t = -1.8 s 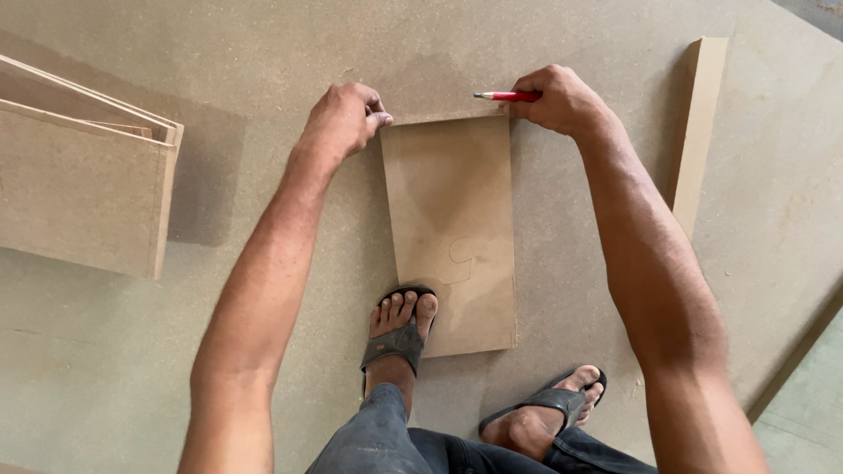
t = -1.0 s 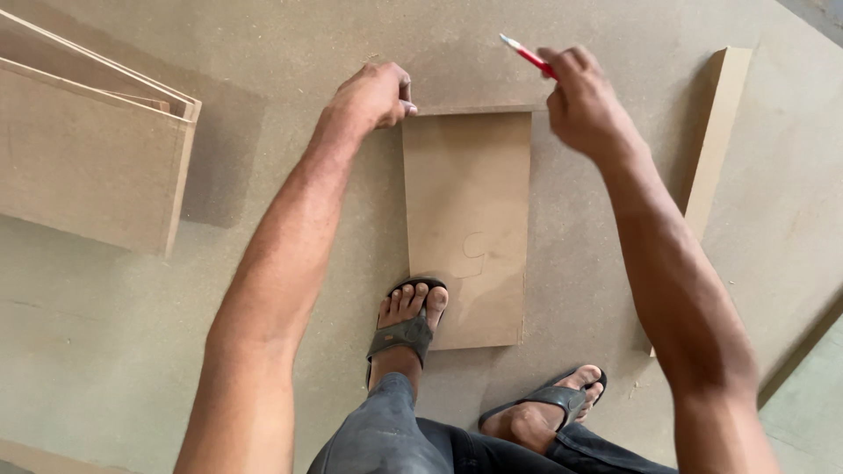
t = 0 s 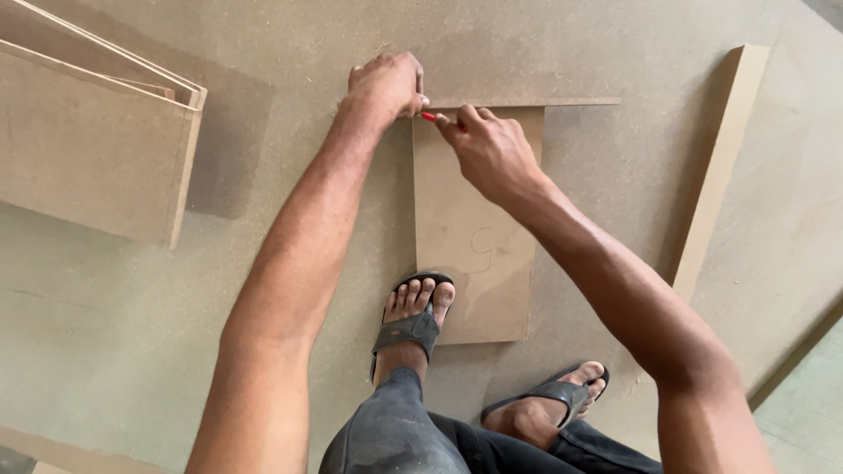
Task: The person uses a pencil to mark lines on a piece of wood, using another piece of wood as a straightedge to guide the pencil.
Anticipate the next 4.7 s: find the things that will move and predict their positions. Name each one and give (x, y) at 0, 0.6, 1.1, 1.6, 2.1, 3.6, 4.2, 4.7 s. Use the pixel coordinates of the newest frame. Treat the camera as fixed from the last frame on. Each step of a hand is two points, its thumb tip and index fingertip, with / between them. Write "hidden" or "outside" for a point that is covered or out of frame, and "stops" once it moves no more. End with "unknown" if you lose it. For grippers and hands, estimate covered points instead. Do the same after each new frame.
red pencil: (440, 120) (556, 73) (554, 79) (552, 70) (569, 74) (617, 176) (586, 202) (696, 237)
tapered MDF board: (474, 226) (474, 226) (474, 226) (474, 226) (474, 226) (460, 229) (461, 189) (459, 131)
thin wooden strip: (519, 101) (520, 97) (525, 93) (467, 100) (470, 101) (605, 100) (660, 136) (656, 161)
wide flat MDF straightedge: (709, 201) (709, 201) (709, 201) (709, 201) (709, 201) (709, 201) (709, 201) (726, 173)
left hand: (423, 107)/(414, 102) (421, 104)/(413, 96) (421, 102)/(415, 98) (524, 104)/(525, 94) (521, 101)/(529, 96) (458, 138)/(460, 97) (423, 133)/(417, 85) (442, 91)/(413, 36)
right hand: (458, 133)/(446, 112) (559, 88)/(559, 76) (549, 93)/(555, 80) (548, 101)/(563, 79) (599, 84)/(588, 70) (618, 182)/(630, 176) (605, 196)/(636, 183) (676, 232)/(698, 240)

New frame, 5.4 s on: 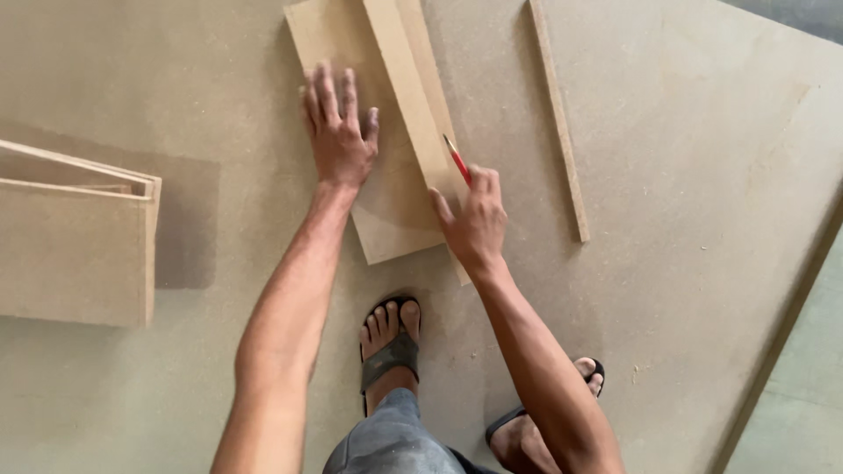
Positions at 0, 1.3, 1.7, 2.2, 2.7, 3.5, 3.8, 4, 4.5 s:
red pencil: (458, 162) (480, 260) (481, 258) (468, 243) (470, 241) (468, 243) (468, 242) (469, 241) (491, 222)
tapered MDF board: (377, 121) (362, 147) stops
wide flat MDF straightedge: (415, 112) (443, 136) (446, 141) (450, 148) (450, 149) (449, 150) (451, 148) (453, 148) (426, 148)
left hand: (378, 109)/(350, 70) (402, 116)/(382, 53) (399, 110)/(377, 52) (400, 110)/(371, 54) (399, 113)/(370, 57) (399, 116)/(373, 59) (400, 115)/(374, 58) (403, 114)/(377, 55) (409, 178)/(373, 68)
right hand: (437, 195)/(468, 180) (467, 266)/(470, 249) (469, 266)/(470, 249) (472, 267)/(472, 247) (473, 268)/(472, 250) (470, 270)/(469, 252) (470, 269)/(469, 251) (471, 267)/(469, 250) (488, 251)/(488, 234)

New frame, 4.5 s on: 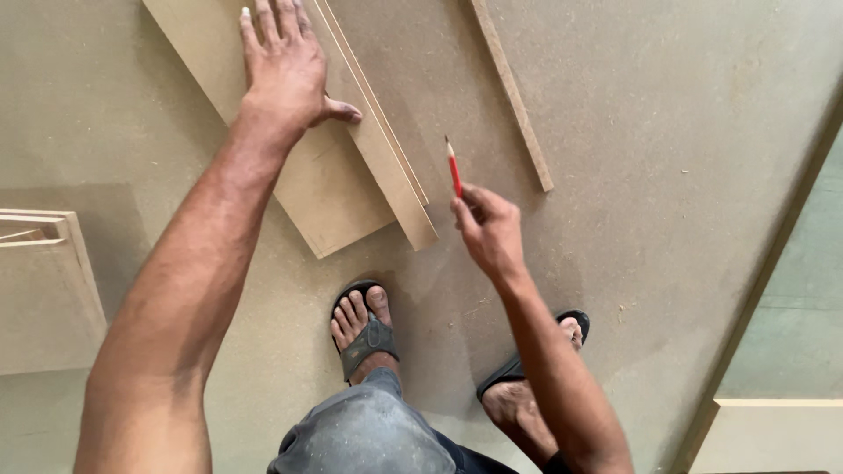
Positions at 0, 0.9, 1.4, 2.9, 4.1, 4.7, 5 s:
red pencil: (453, 170) (442, 223) (343, 56) hidden (475, 175) (443, 206) (452, 203)
tapered MDF board: (292, 103) (292, 103) (292, 103) (292, 103) (245, 169) (276, 182) (276, 182)
wide flat MDF straightedge: (350, 95) (348, 100) (340, 98) (336, 101) (431, 51) (385, 122) (386, 120)
left hand: (358, 128)/outside (353, 126)/outside (353, 134)/(290, 4) (354, 140)/(296, 18) (246, 161)/(222, 119) (399, 171)/(362, 95) (405, 168)/(364, 90)
right hand: (452, 203)/(451, 184) (459, 222)/(463, 226) (373, 78)/(350, 64) outside (443, 187)/(466, 154) (438, 215)/(444, 198) (443, 211)/(446, 192)

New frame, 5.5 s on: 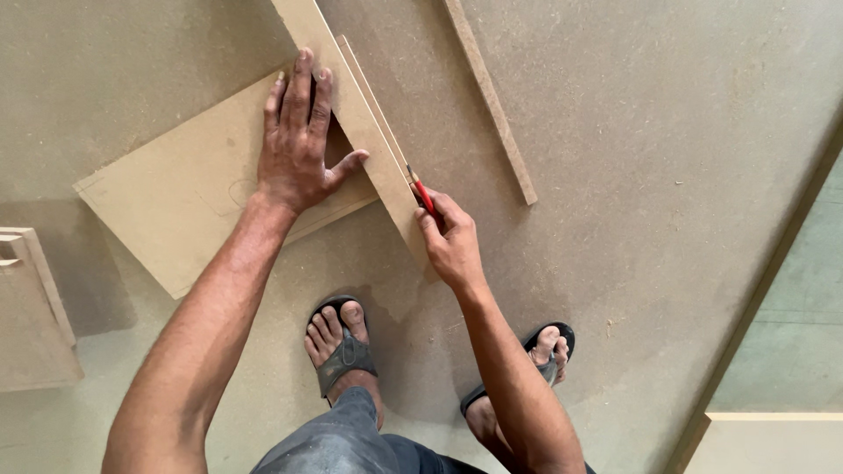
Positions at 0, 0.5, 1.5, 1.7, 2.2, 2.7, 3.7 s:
red pencil: (423, 195) (418, 188) (420, 182) (425, 154) (409, 164) (391, 127) (384, 129)
left hand: (372, 158)/(324, 76) (369, 158)/(323, 76) (372, 164)/(325, 75) (377, 175)/(327, 77) stops
right hand: (419, 210)/(417, 185) (416, 212)/(415, 186) (426, 206)/(420, 185) (448, 182)/(437, 158) (441, 183)/(424, 174) (421, 148)/(402, 129) (414, 148)/(401, 134)

